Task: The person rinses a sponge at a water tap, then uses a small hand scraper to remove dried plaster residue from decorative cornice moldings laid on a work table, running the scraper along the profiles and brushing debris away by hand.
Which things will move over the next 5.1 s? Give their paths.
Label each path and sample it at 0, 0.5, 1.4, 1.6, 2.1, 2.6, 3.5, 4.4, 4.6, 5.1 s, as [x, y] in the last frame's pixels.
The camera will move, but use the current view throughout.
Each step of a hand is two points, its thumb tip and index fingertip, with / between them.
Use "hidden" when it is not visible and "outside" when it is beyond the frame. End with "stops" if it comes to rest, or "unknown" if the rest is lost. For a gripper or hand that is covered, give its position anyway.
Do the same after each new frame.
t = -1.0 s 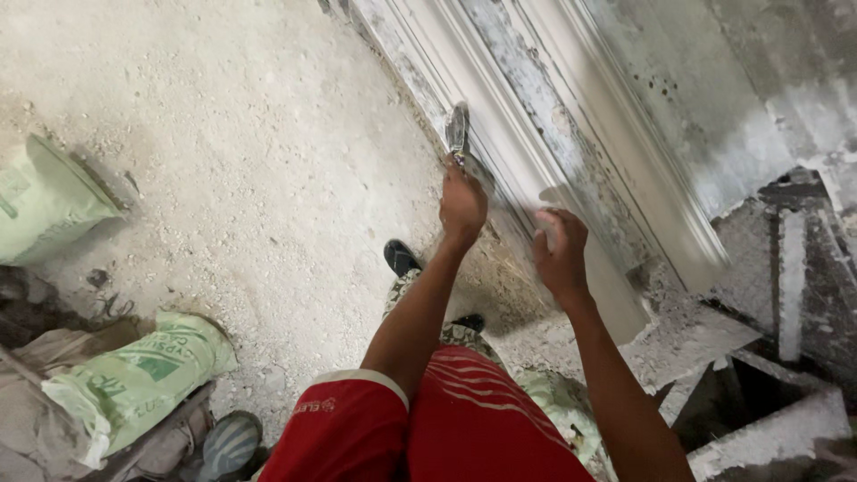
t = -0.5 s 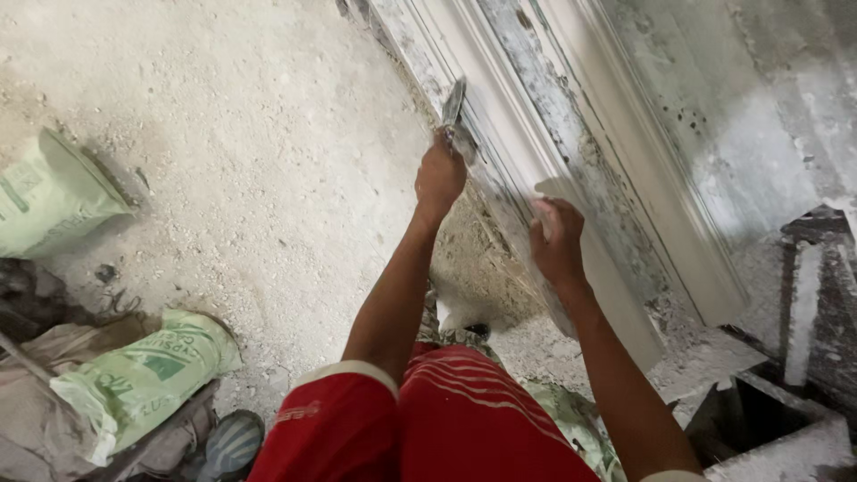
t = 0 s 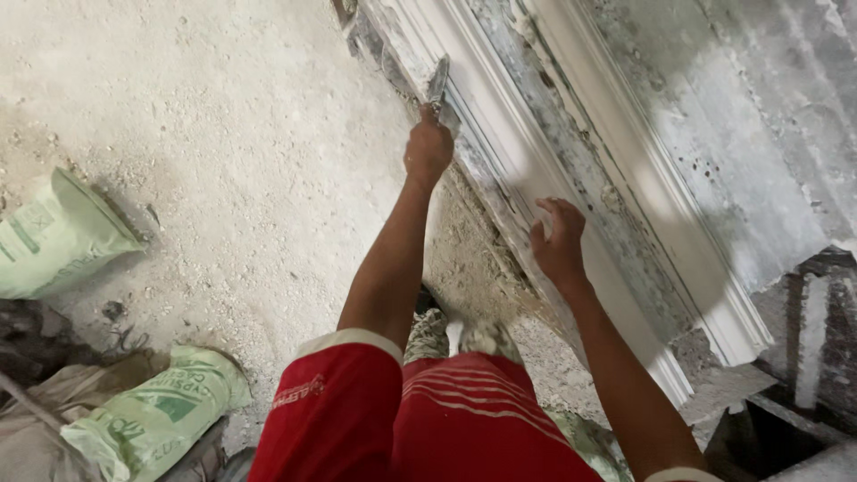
small metal hand scraper: [437, 88] [405, 38] outside outside outside outside outside outside outside outside
left hand: [448, 117]/[432, 102] [414, 72]/[404, 54] outside outside outside outside outside outside outside outside
right hand: [536, 224]/[538, 202] [486, 147]/[487, 124] outside outside outside outside outside outside outside outside

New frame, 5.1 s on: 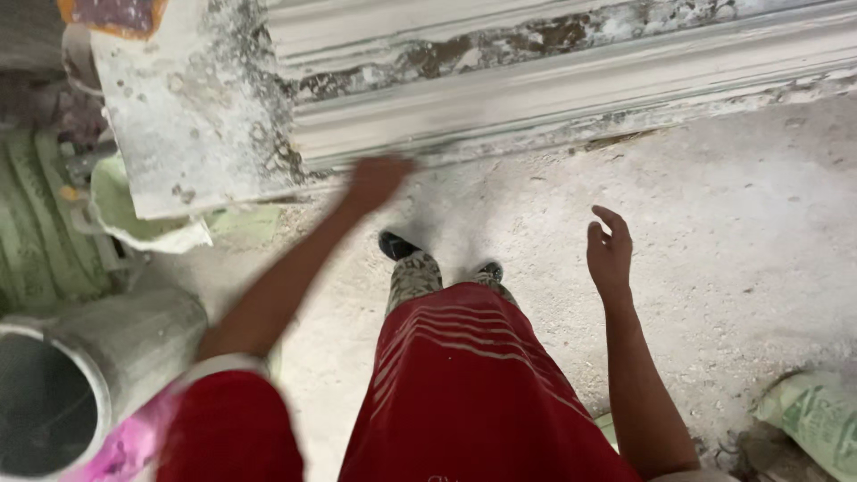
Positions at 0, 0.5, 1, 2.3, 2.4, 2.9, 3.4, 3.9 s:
small metal hand scraper: [426, 154] [444, 154] [435, 149] [820, 74] outside outside outside outside
left hand: [412, 167]/[419, 163] [424, 176]/[433, 164] [409, 177]/[423, 169] [799, 97]/[787, 98] [848, 86]/[830, 92] outside outside outside
right hand: [593, 223]/[595, 208] [544, 197]/[549, 180] [560, 199]/[572, 183] [799, 211]/[813, 196] [835, 199]/[853, 184] outside outside outside

